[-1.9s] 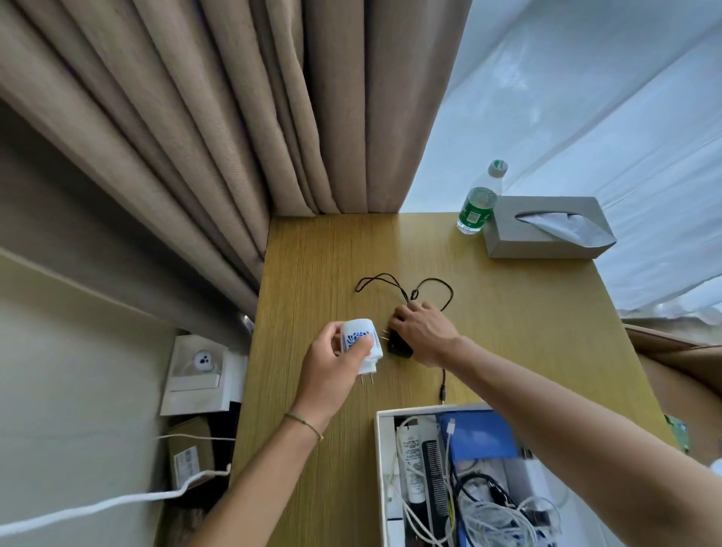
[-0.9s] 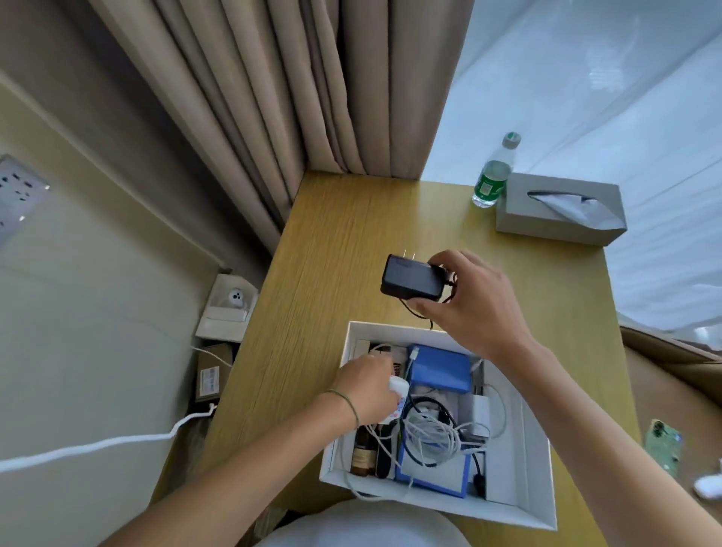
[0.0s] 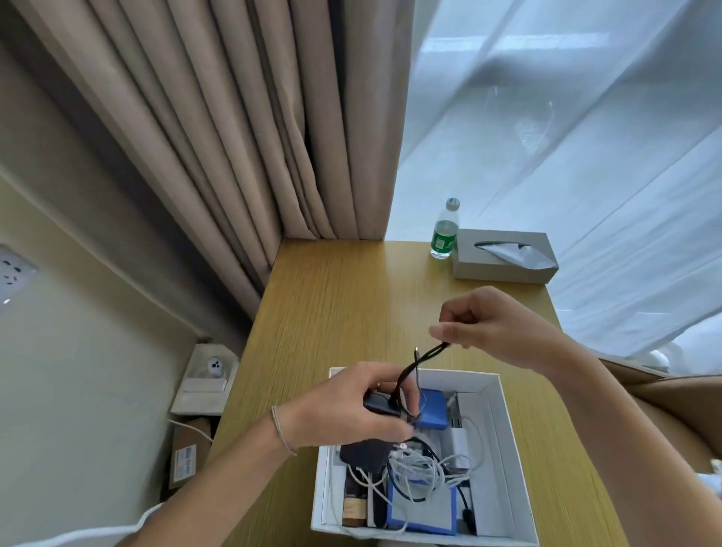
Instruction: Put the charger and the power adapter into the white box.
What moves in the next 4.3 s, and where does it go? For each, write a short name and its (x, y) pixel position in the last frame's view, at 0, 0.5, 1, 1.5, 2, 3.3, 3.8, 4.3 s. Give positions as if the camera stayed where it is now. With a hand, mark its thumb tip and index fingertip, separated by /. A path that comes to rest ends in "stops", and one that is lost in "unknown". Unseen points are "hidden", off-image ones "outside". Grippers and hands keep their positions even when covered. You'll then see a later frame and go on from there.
black power adapter with cord: (381, 405) (353, 379) (350, 320) (357, 381) (351, 349) (377, 385) (423, 409) (443, 426)
left hand: (408, 423)/(410, 411) (368, 312)/(376, 345) (318, 271)/(339, 286) (362, 315)/(369, 345) (337, 282)/(341, 309) (358, 349)/(347, 350) (347, 378)/(367, 392) (377, 450)/(370, 463)
right hand: (427, 330)/(455, 347) (386, 373)/(370, 346) (372, 375)/(366, 398) (432, 316)/(423, 340) (406, 343)/(401, 367) (360, 421)/(359, 435) (425, 406)/(412, 411) (440, 420)/(450, 410)

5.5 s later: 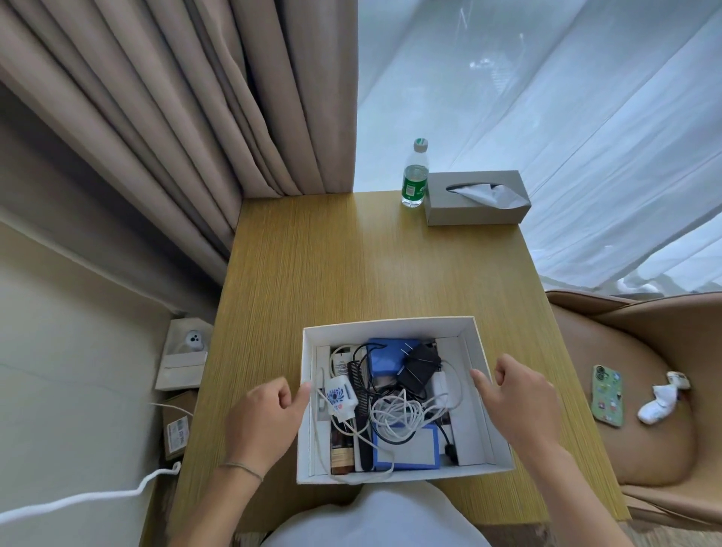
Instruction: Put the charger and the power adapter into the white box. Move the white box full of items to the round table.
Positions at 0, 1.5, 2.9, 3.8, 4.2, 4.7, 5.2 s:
white charger with blue print: (340, 397) (314, 401) hidden hidden hidden hidden hidden
black power adapter with cord: (419, 368) (428, 411) hidden hidden hidden hidden hidden
white box full of items: (400, 400) (385, 439) hidden hidden hidden hidden hidden
left hand: (307, 383)/(285, 414) (300, 377)/(278, 395) outside unknown
right hand: (473, 374)/(502, 394) (503, 473)/(506, 518) unknown

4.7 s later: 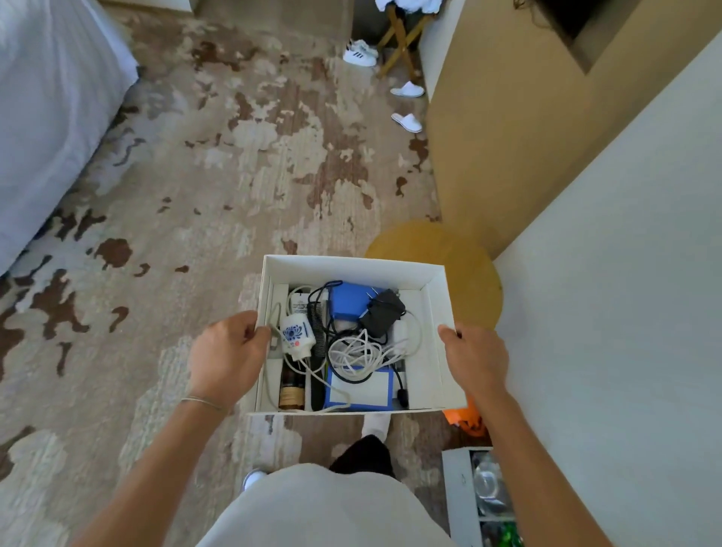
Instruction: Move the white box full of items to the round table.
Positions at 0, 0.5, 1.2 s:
white charger with blue print: (297, 335) (397, 294) (412, 274)
black power adapter with cord: (382, 312) (457, 280) (457, 271)
white box full of items: (357, 336) (439, 300) (442, 281)
left hand: (260, 329)/(244, 350) (361, 292)/(358, 299) (388, 270)/(385, 274)
right hand: (446, 326)/(461, 352) (501, 296)/(515, 314) (491, 289)/(494, 303)

